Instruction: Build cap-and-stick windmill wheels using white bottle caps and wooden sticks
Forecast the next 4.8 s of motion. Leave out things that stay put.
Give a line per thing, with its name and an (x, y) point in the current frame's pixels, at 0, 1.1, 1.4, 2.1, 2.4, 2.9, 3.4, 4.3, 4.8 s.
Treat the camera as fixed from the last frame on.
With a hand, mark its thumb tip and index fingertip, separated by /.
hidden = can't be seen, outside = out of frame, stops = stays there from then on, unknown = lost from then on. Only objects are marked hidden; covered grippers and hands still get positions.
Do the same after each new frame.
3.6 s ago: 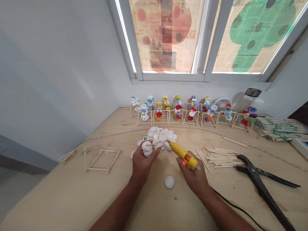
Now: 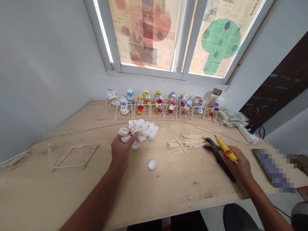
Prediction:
yellow hot glue gun: (227, 150) (225, 156) stops
white cap-and-stick wheel: (132, 135) (132, 135) (132, 132) (142, 135) (143, 137) (146, 138) stops
white bottle cap: (152, 165) (152, 165) (152, 164) (161, 135) (161, 137) (158, 140) stops
left hand: (138, 134)/(132, 132) (139, 135)/(135, 131) (138, 134)/(135, 130) (146, 140)/(144, 136) (148, 140)/(146, 138) (149, 142)/(148, 138) (148, 142)/(148, 136) stops
right hand: (223, 153)/(224, 149) (168, 167)/(165, 157) (154, 166)/(152, 164) (161, 138)/(158, 132) (160, 140)/(157, 134) (158, 142)/(155, 137) (159, 141)/(157, 133) (159, 141)/(157, 136) (159, 141)/(157, 137)

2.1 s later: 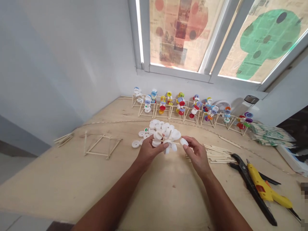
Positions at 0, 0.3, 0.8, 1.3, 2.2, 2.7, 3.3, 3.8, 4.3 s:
white cap-and-stick wheel: (165, 139) (166, 141) (168, 143) (170, 141) (170, 143) (170, 143) (170, 143) (167, 141) (168, 141)
white bottle cap: (184, 142) (183, 144) (180, 147) (181, 146) (181, 147) (181, 147) (180, 147) (178, 143) (177, 143)
right hand: (184, 146)/(181, 138) (182, 148)/(179, 140) (181, 150)/(177, 143) (182, 149)/(180, 140) (182, 149)/(179, 142) (182, 149)/(179, 143) (182, 149)/(179, 144) (186, 146)/(183, 138) (185, 147)/(180, 141)

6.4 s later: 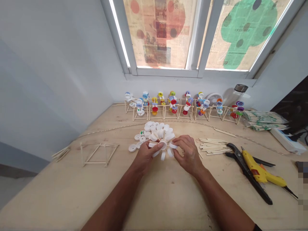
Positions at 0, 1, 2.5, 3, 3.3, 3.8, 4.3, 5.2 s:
white cap-and-stick wheel: (162, 144) (162, 144) (150, 138) (152, 139) (158, 141) (160, 161) (160, 168) (163, 180)
white bottle cap: (172, 146) (172, 145) hidden hidden hidden (174, 158) (171, 160) hidden
left hand: (164, 145)/(164, 143) (163, 144)/(162, 142) (149, 138)/(149, 135) (151, 138)/(150, 136) (157, 141)/(157, 139) (160, 162)/(160, 161) (157, 169)/(157, 169) (167, 184)/(164, 178)
right hand: (175, 149)/(171, 148) (175, 150)/(171, 142) (174, 204)/(169, 214) unknown

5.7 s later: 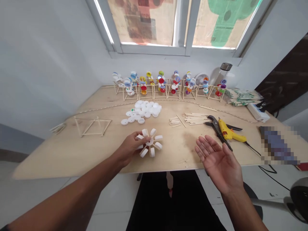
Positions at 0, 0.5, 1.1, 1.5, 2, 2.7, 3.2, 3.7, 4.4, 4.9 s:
white cap-and-stick wheel: (150, 142) (148, 144) (145, 147) stops
left hand: (153, 138)/(149, 135) (151, 138)/(150, 137) (144, 136)/(142, 128) (192, 156)/(197, 148) (135, 169)/(134, 167) (96, 186)/(95, 173) (128, 148)/(130, 141) (130, 154)/(133, 149) (134, 153)/(134, 147) (134, 153)/(134, 148)
right hand: (224, 143)/(208, 137) (217, 144)/(203, 140) (207, 141)/(194, 140) (199, 143)/(191, 143) (205, 143)/(192, 140) (202, 153)/(203, 138) (203, 153)/(199, 151) (197, 148)/(192, 154) (190, 146)/(187, 146) (199, 133)/(197, 132)

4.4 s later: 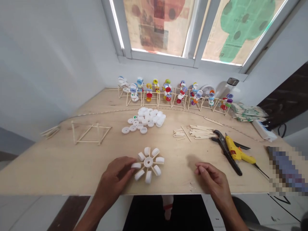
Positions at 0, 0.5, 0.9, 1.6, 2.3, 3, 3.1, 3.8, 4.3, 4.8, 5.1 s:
white cap-and-stick wheel: (148, 163) (148, 163) (148, 163) (148, 163) (148, 163) (148, 163) (147, 163) (147, 164) (150, 166) (150, 182) (154, 183)
thin wooden stick: hidden hidden hidden hidden (171, 153) (150, 157) (149, 157) (149, 159) (160, 156) (166, 167) (169, 173)
left hand: (136, 171)/(136, 162) (136, 172)/(136, 164) (135, 171)/(135, 164) (135, 172)/(136, 165) (133, 170)/(136, 165) (132, 171)/(135, 165) (132, 171)/(135, 165) (131, 170)/(135, 166) (133, 170)/(139, 164) (153, 170)/(159, 165) (143, 184)/(151, 167)
right hand: (200, 167)/(195, 166) (207, 150)/(204, 148) (201, 135)/(198, 135) (200, 134)/(200, 136) (171, 156)/(171, 158) (148, 157)/(148, 164) (147, 157)/(146, 163) (145, 160)/(145, 162) (158, 155)/(157, 160) (172, 163)/(168, 164) (176, 169)/(172, 168)

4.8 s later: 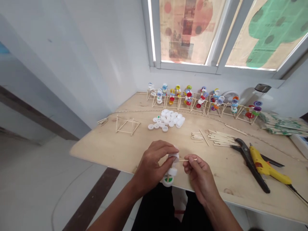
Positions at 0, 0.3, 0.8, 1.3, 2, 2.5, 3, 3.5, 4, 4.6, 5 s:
white cap-and-stick wheel: (170, 169) (174, 169) (179, 172) (180, 180) (181, 179) (181, 175) (192, 176) (204, 181) (217, 180) (212, 171) (207, 167)
thin wooden stick: (184, 160) (186, 165) (184, 170) (185, 177) (181, 176) (178, 171) (187, 169) (199, 173) (212, 170) (207, 164) (203, 160)
wooden stick frame stand: (128, 126) (128, 126) (128, 126) (128, 126) (128, 126) (128, 126) (128, 125) (128, 139) (166, 158) (170, 159) (170, 159)
left hand: (175, 156)/(180, 154) (168, 163)/(175, 152) (169, 170)/(173, 164) (172, 177)/(175, 167) (172, 176)/(172, 176) (145, 152)/(147, 147) (131, 133)/(130, 130) (132, 148)/(133, 150) (169, 173)/(171, 172) (158, 159)/(159, 152) (159, 160)/(159, 154)
right hand: (190, 158)/(186, 158) (193, 162)/(190, 162) (196, 168)/(191, 167) (191, 176)/(186, 174) (187, 181)/(183, 178) (188, 178)/(188, 191) (197, 180)/(199, 196) (210, 188)/(212, 207) (225, 192)/(224, 209) (217, 179)/(215, 186) (211, 175)/(209, 179)

